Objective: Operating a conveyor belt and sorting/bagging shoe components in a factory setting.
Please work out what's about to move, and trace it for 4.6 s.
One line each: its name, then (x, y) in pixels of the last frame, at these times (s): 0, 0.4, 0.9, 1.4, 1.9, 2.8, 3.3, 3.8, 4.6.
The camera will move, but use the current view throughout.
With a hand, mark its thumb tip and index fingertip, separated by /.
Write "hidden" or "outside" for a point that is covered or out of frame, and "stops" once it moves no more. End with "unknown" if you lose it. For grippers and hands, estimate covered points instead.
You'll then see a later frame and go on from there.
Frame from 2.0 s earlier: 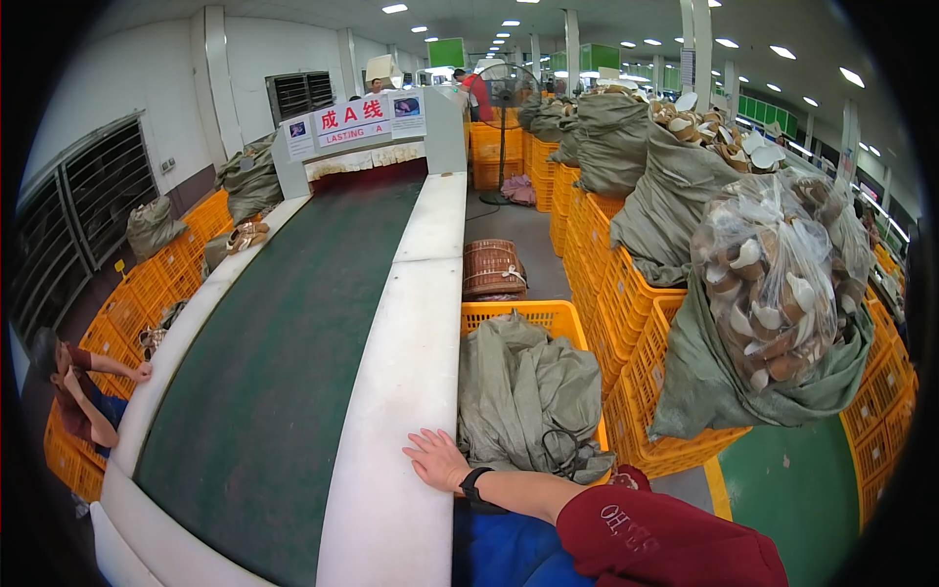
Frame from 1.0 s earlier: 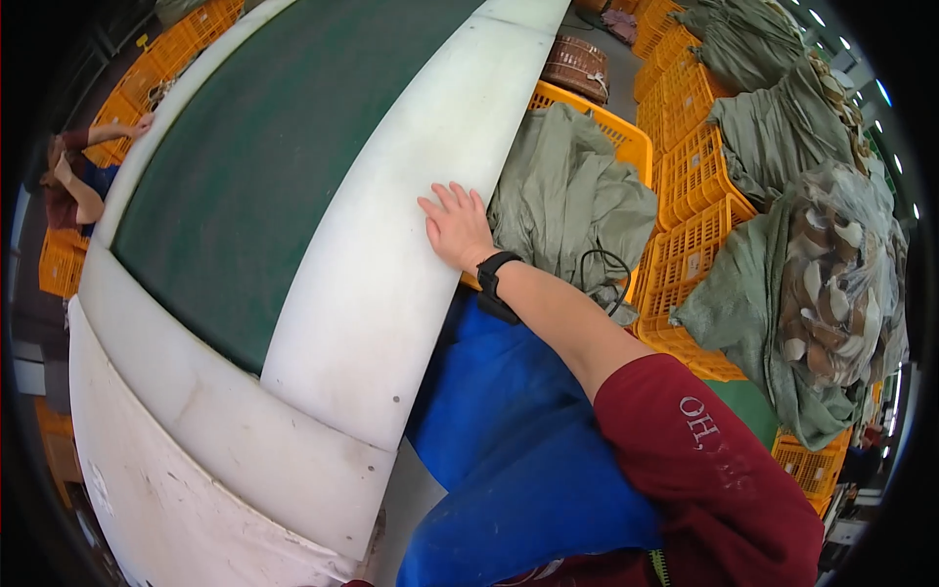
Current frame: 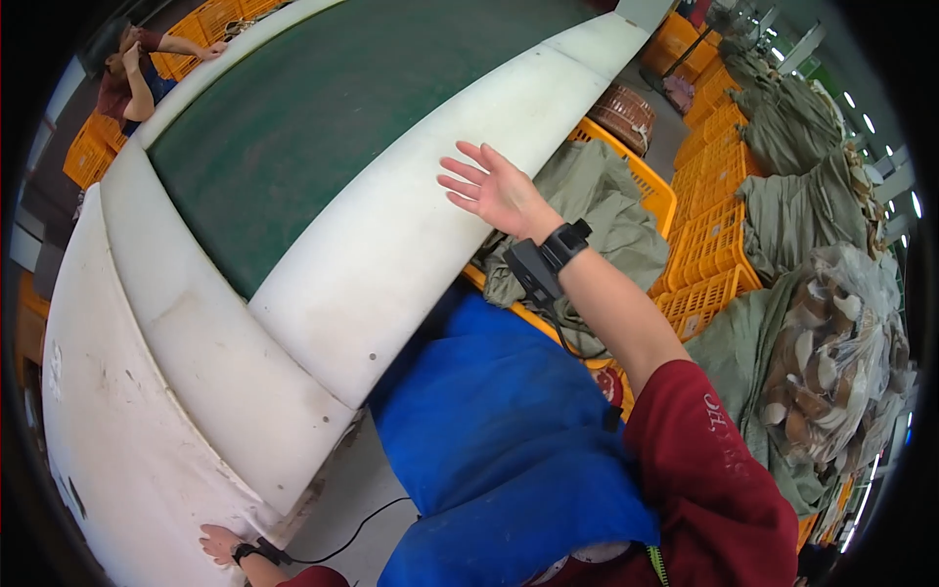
left hand: (202, 525)/(201, 541) (200, 523)/(199, 538) (200, 523)/(198, 537) (203, 523)/(200, 538) (201, 523)/(199, 538) (487, 278)/(525, 260) (478, 295)/(512, 271) (489, 305)/(496, 275) (509, 325)/(493, 281)
right hand: (482, 149)/(455, 149) (702, 157)/(489, 107) (703, 265)/(419, 273) (443, 207)/(437, 187) unknown

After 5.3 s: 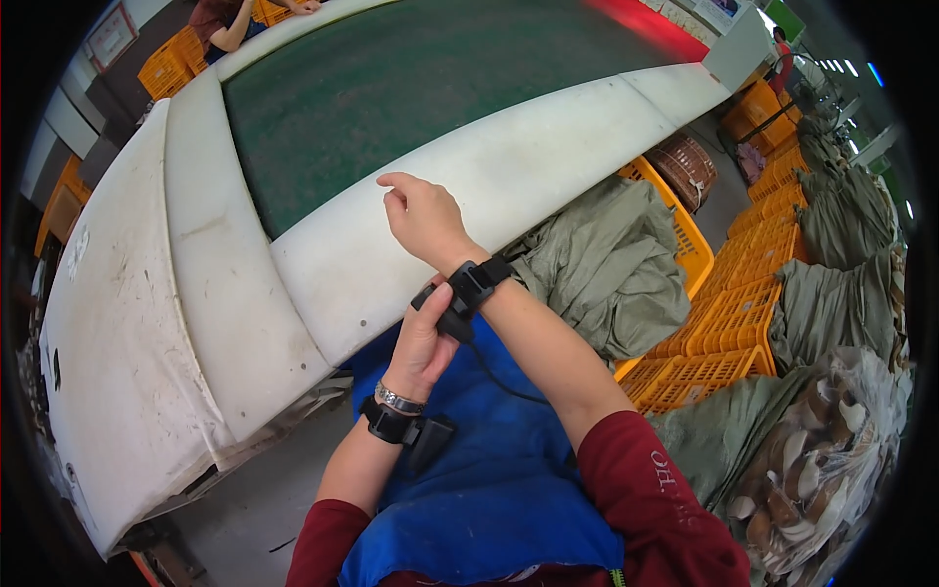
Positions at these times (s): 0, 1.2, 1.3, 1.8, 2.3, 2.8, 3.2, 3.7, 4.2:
left hand: (444, 286)/(461, 271) (464, 341)/(478, 273) (464, 336)/(486, 277) (473, 360)/(493, 315) (476, 317)/(499, 315) (462, 293)/(481, 291) (308, 334)/(309, 319) (449, 350)/(450, 336) (513, 290)/(544, 297)
right hand: (392, 198)/(386, 184) (352, 202)/(343, 193) (352, 204)/(343, 195) (338, 229)/(328, 214) (305, 307)/(287, 295) (418, 195)/(422, 165) (495, 215)/(499, 192) stops

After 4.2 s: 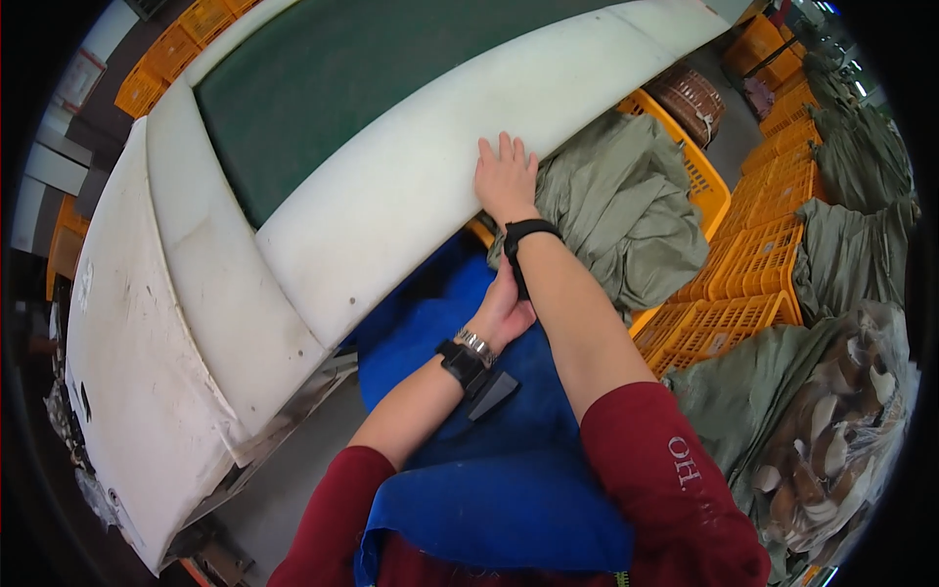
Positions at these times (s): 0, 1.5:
left hand: (510, 245)/(545, 250) (416, 173)/(410, 135)
right hand: (483, 163)/(487, 141) (384, 366)/(360, 366)

